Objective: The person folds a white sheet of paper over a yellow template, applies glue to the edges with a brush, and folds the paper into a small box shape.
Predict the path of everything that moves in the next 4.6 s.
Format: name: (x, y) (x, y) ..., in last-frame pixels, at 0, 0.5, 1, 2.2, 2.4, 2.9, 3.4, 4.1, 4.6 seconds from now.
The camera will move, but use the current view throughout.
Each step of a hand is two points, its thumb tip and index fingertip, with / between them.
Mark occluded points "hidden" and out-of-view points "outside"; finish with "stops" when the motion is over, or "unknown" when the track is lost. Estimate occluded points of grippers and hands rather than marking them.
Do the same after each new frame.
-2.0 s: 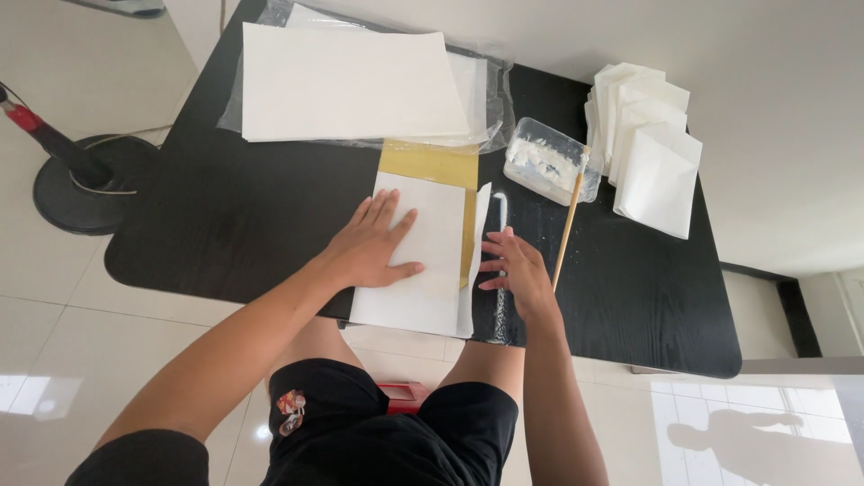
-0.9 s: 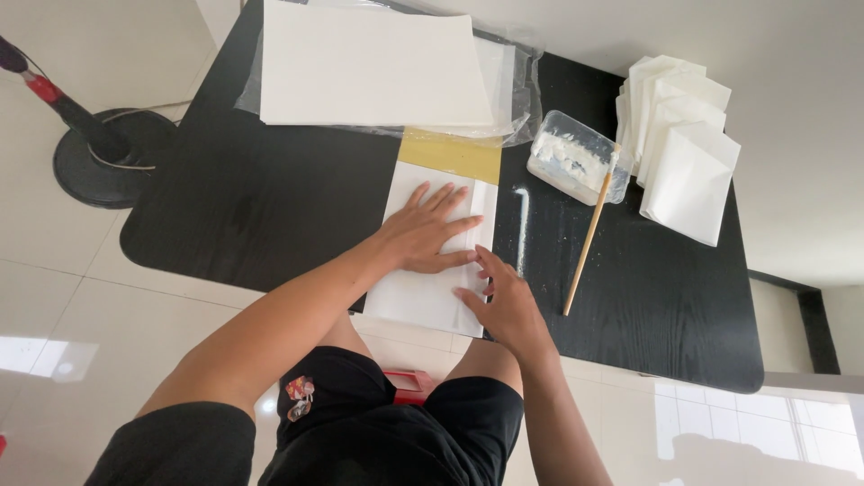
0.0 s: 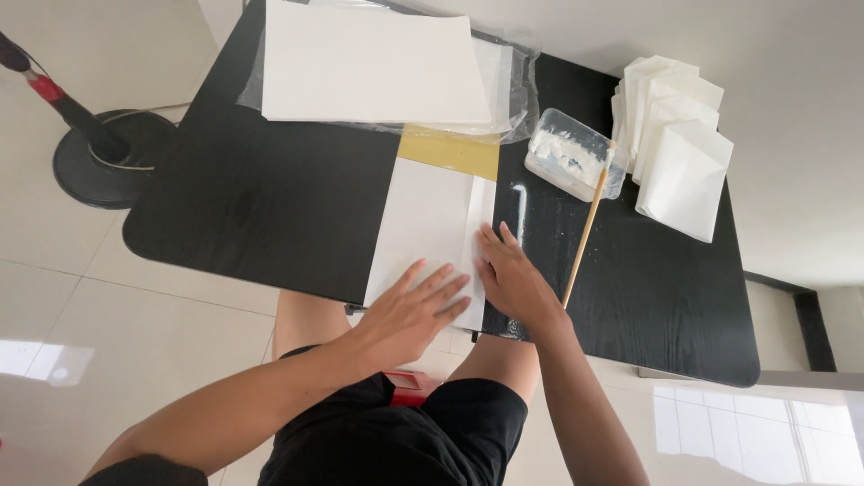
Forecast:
left hand: (438, 323)/(470, 299) (439, 365)/(467, 335) (396, 323)/(398, 272) (420, 322)/(422, 274) (416, 326)/(420, 273) (422, 319)/(415, 264) (419, 282)/(417, 262) (409, 271)/(421, 255) (416, 275)/(419, 269)
right hand: (478, 261)/(478, 235) (479, 210)/(470, 188) (476, 305)/(470, 272) (432, 324)/(429, 283) (427, 327)/(431, 281) (423, 321)/(435, 279) (455, 301)/(449, 269) (448, 285)/(456, 266) (438, 282)/(443, 254)

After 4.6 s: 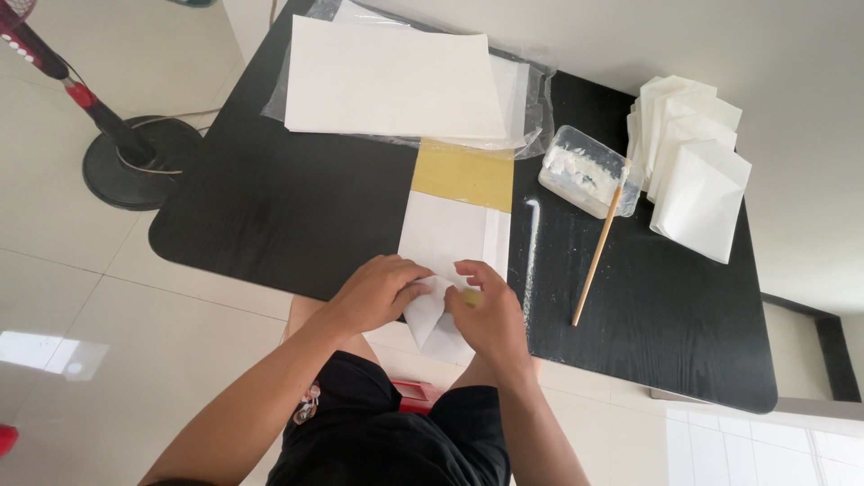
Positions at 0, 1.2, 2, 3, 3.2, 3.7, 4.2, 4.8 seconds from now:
white folded paper sheet: (454, 265) (454, 267) (456, 263) (455, 245) (456, 249) (454, 250) (455, 252) (452, 268)
left hand: (429, 285)/(432, 279) (442, 280)/(450, 265) (443, 282)/(452, 256) (446, 304)/(438, 253) (436, 314)/(429, 268) (435, 336)/(436, 276) (431, 327)/(445, 294) (413, 326)/(433, 308)
right hand: (450, 294)/(456, 265) (470, 308)/(479, 278) (464, 291)/(460, 265) (466, 264)/(462, 233) (468, 308)/(463, 276) (438, 340)/(457, 284) (443, 334)/(441, 316) (439, 352)/(433, 338)

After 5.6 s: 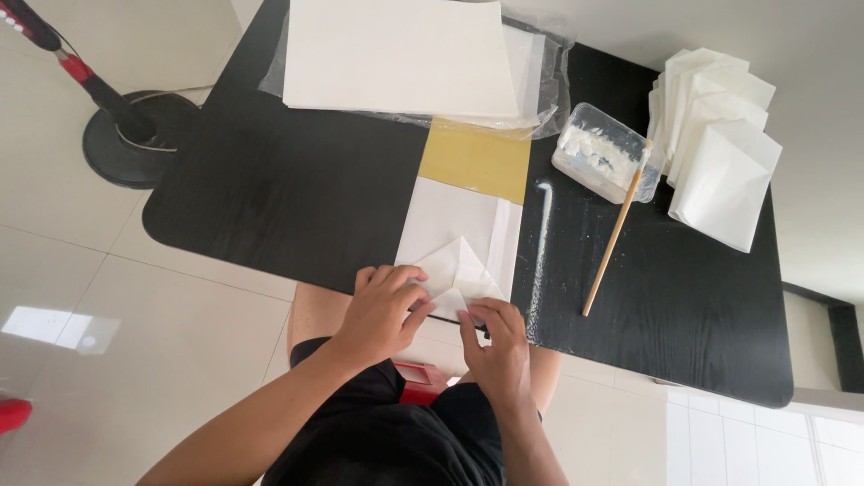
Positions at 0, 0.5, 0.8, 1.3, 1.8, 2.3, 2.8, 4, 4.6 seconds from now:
white folded paper sheet: (459, 252) (460, 249) (460, 251) (461, 251) (460, 252) (462, 251) (459, 255) (461, 230) (457, 233)
wooden glue brush: (616, 234) (616, 234) (616, 234) (616, 234) (616, 234) (616, 234) (616, 234) (616, 234) (723, 104)
left hand: (432, 305)/(422, 304) (443, 286)/(436, 269) (446, 283)/(442, 253) (436, 258)/(436, 251) (433, 257)/(439, 246) (434, 266)/(439, 261) (436, 306)/(445, 302) (454, 257)/(446, 239) (451, 259)/(445, 234)
right hand: (462, 315)/(467, 310) (456, 289)/(475, 280) (462, 288)/(487, 257) (476, 270)/(481, 261) (483, 273)/(483, 258) (482, 281)/(473, 270) (490, 313)/(459, 289) (614, 244)/(632, 201) (672, 117)/(667, 119)

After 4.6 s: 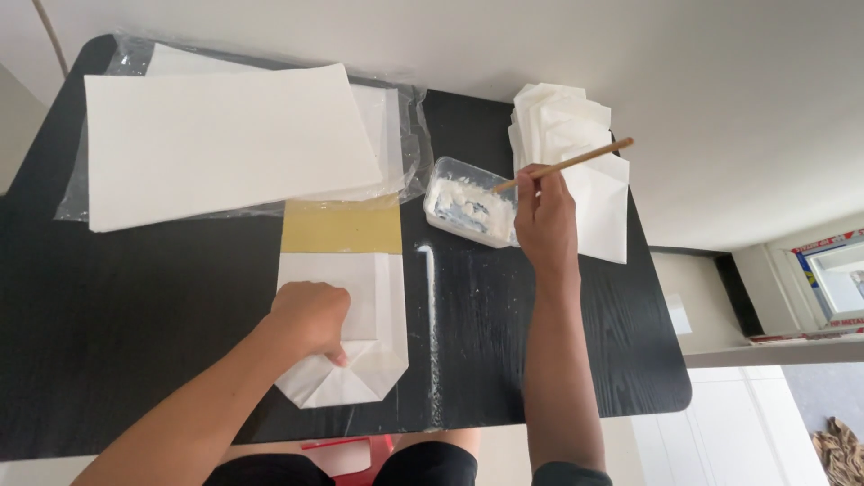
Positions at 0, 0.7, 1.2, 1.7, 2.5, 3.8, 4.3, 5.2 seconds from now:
white folded paper sheet: (343, 325) (343, 324) (344, 326) (348, 318) (355, 289) stops
wooden glue brush: (560, 166) (542, 184) (545, 187) (534, 191) (535, 190) (455, 229) (438, 223) (444, 239)
left hand: (341, 357)/(330, 329) (321, 371)/(319, 346) (308, 355)/(322, 343) (331, 327)/(320, 326) (338, 297)/(329, 300) stops
right hand: (524, 175)/(521, 175) (516, 188)/(513, 188) (517, 183)/(513, 186) (508, 185)/(504, 185) (523, 191)/(511, 191) (418, 246)/(426, 243) (388, 264)/(399, 252) (386, 265)/(396, 262)

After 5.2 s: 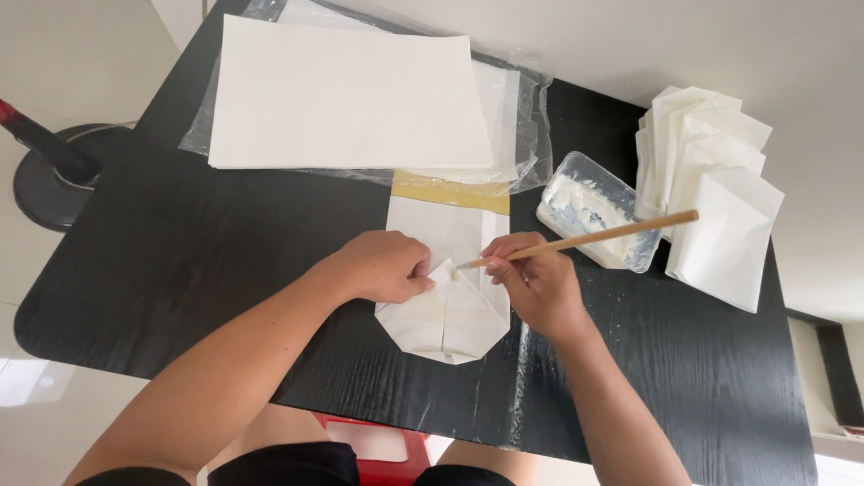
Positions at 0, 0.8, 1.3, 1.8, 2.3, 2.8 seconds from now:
wooden glue brush: (575, 242) (579, 224) (579, 219) (581, 232) (622, 223) (575, 249)
left hand: (424, 285)/(412, 285) (422, 277)/(409, 285) (422, 278)/(408, 285) (421, 282)/(408, 285) (418, 282)/(400, 281) (414, 284)/(387, 290)
right hand: (491, 258)/(501, 256) (503, 268)/(509, 264) (507, 263)/(510, 247) (498, 255)/(503, 251) (530, 248)/(525, 242) (487, 262)/(488, 259)

